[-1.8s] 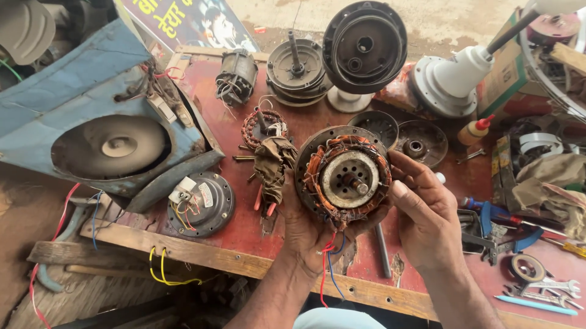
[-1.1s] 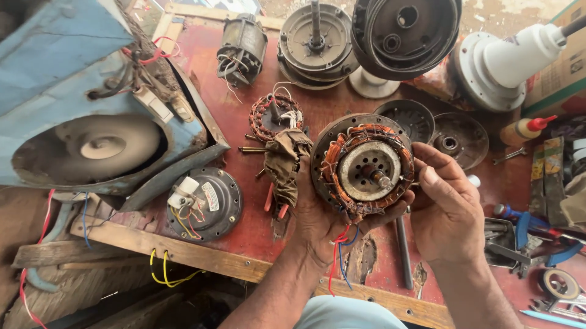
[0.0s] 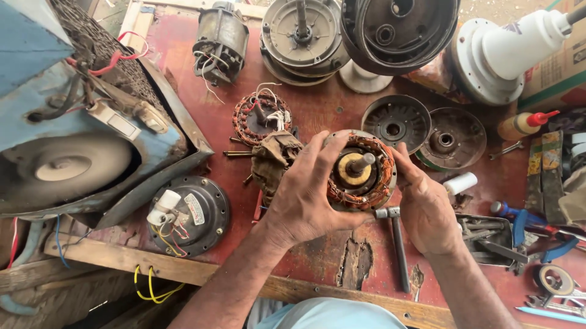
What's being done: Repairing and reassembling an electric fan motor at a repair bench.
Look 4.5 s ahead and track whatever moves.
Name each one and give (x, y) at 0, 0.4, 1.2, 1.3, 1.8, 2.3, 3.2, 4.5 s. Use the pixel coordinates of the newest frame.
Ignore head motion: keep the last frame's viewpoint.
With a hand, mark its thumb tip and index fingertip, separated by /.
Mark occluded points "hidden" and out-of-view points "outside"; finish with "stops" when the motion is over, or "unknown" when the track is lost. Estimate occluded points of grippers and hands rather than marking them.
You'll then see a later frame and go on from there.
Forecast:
yellowish washer: (353, 169) (355, 174) (353, 164) (353, 161) (355, 162) (360, 164) (359, 162) (365, 167)
left hand: (368, 219)/(345, 132) (367, 229)/(346, 140) (357, 212)/(324, 138) (353, 207)/(323, 137) (355, 208)/(320, 139) (357, 212)/(321, 141) (378, 216)/(319, 130) (378, 220)/(331, 141)
right hand: (420, 180)/(387, 149) (396, 188)/(394, 156) (357, 165)/(366, 154) (358, 159)/(368, 150) (361, 160)/(372, 148) (369, 158)/(381, 149) (365, 158)/(377, 145) (370, 161)/(382, 150)

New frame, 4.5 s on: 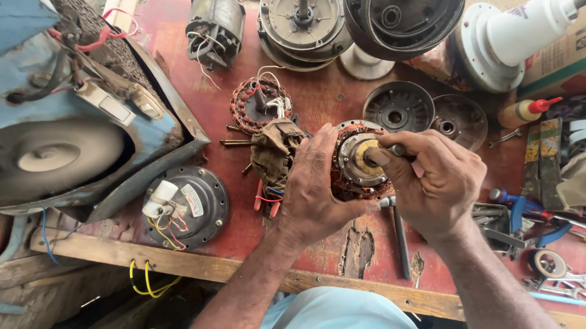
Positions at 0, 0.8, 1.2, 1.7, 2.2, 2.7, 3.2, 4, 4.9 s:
dirty brown rag: (274, 150) (274, 150) (274, 150) (274, 150) (294, 140) (287, 171) (282, 208) (287, 177) (248, 151)
left hand: (379, 211)/(332, 129) (355, 212)/(313, 127) (343, 191)/(352, 166) (343, 189)/(349, 181) (299, 166)/(293, 131) (270, 164)/(267, 168) (263, 165)/(268, 168) (269, 161)/(280, 154) (290, 153)/(280, 141)
right hand: (374, 150)/(387, 138) (410, 169)/(418, 126) (364, 211)/(365, 184) (357, 208)/(362, 184) (414, 210)/(412, 187) (346, 248)/(335, 206) (291, 242)/(285, 210) (268, 225)/(288, 176) (381, 239)/(379, 221)

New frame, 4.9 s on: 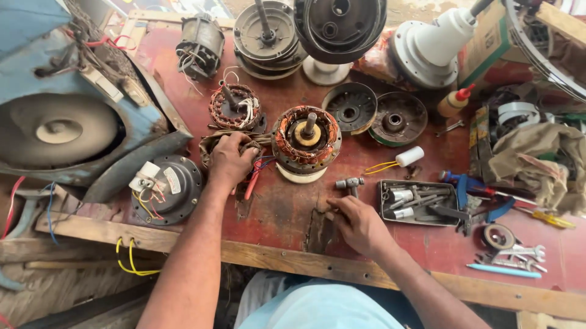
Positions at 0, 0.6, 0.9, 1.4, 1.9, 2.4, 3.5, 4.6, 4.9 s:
left hand: (256, 148)/(248, 139) (260, 141)/(250, 138) (261, 140)/(253, 141) (261, 140)/(252, 143) (261, 117)/(268, 120) (277, 126)/(285, 117) (304, 170)/(289, 100) (306, 169)/(291, 103) (305, 166)/(291, 99)
right hand: (332, 216)/(330, 201) (331, 218)/(328, 209) (325, 217)/(326, 209) (327, 219)/(327, 210) (380, 126)/(356, 127) (307, 134)/(311, 117) (304, 128)/(311, 117) (307, 118)/(316, 112) (302, 118)/(312, 112)

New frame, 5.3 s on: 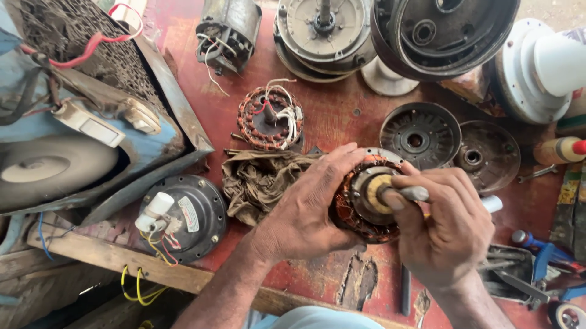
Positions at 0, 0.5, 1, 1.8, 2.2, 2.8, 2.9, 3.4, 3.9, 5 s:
copper-wound fan motor with shaft: (375, 195) (379, 194) (375, 196) (379, 200) (385, 204) (391, 205) (388, 207) (368, 209) (384, 210) (384, 210)
dirty brown rag: (259, 184) (259, 184) (259, 184) (259, 184) (259, 184) (259, 184) (259, 184) (250, 187) (288, 195) (279, 204)
yellowish washer: (380, 193) (387, 197) (382, 195) (386, 200) (383, 204) (386, 202) (387, 202) (379, 208) (390, 208) (390, 208)
left hand: (364, 249)/(366, 152) (365, 248)/(363, 151) (365, 249)/(365, 150) (388, 256)/(370, 147) (390, 222)/(411, 174) (397, 209)/(391, 180) (400, 219)/(387, 164) (286, 182)/(281, 164) (270, 186)/(261, 180) (270, 179)/(244, 188)
right hand: (382, 189)/(399, 180) (394, 197)/(413, 186) (387, 193)/(403, 183) (398, 204)/(414, 189) (399, 209)/(412, 188) (399, 209)/(409, 192) (400, 207)/(410, 188) (385, 210)/(396, 187) (314, 290)/(313, 244) (345, 270)/(344, 265)

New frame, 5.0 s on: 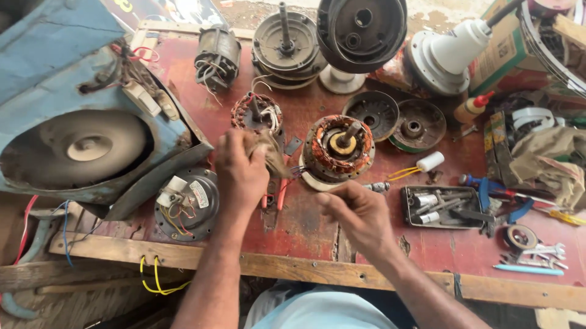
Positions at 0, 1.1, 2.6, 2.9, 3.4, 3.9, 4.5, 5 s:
copper-wound fan motor with shaft: (340, 147) (333, 146) (330, 132) stops
dirty brown rag: (268, 152) (246, 135) stops
yellowish washer: (342, 143) (340, 136) (348, 152) (344, 151) (344, 148) (344, 149) (371, 161) (372, 161)
left hand: (260, 143)/(243, 147) (304, 132)/(311, 142) (342, 112)/(313, 97) (339, 114)/(307, 108) (337, 109)/(307, 109) stops
right hand: (324, 199)/(323, 202) (338, 117)/(348, 113) (372, 171)/(369, 159) (363, 162)/(365, 149) (333, 157)/(351, 137) (348, 147)/(350, 134) (385, 157)/(382, 152) (375, 159)/(372, 151)

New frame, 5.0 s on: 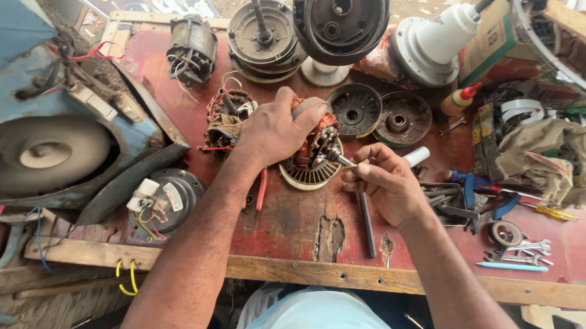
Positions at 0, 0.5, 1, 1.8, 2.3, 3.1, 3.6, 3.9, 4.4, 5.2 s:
copper-wound fan motor with shaft: (313, 135) (312, 134) (322, 138) (328, 135) (326, 139) (324, 138) (326, 136) (323, 132) (317, 131) (315, 132)
yellowish washer: (363, 166) (367, 141) (367, 119) stops
red-handled pliers: (260, 186) (260, 186) (260, 186) (260, 186) (282, 197) (318, 215) (372, 228) (370, 195) (358, 181) (358, 185)
large khaki cloth: (540, 157) (540, 157) (540, 157) outside (540, 169) stops
left hand: (320, 109)/(293, 106) (319, 108)/(294, 106) (327, 113)/(301, 105) (332, 106)/(304, 103) (337, 113)/(305, 107) (329, 107)/(301, 106) (325, 99)/(292, 105) (318, 96)/(284, 105) (304, 92)/(274, 106) (304, 93)/(277, 108)
right hand: (364, 166)/(361, 157) (373, 135)/(369, 129) (449, 151)/(465, 137) (493, 156)/(522, 162) (240, 195)/(246, 173) (325, 238)/(329, 223) (355, 279)/(350, 235) (347, 238)/(358, 189) (335, 221)/(343, 189) (338, 232)/(348, 185)

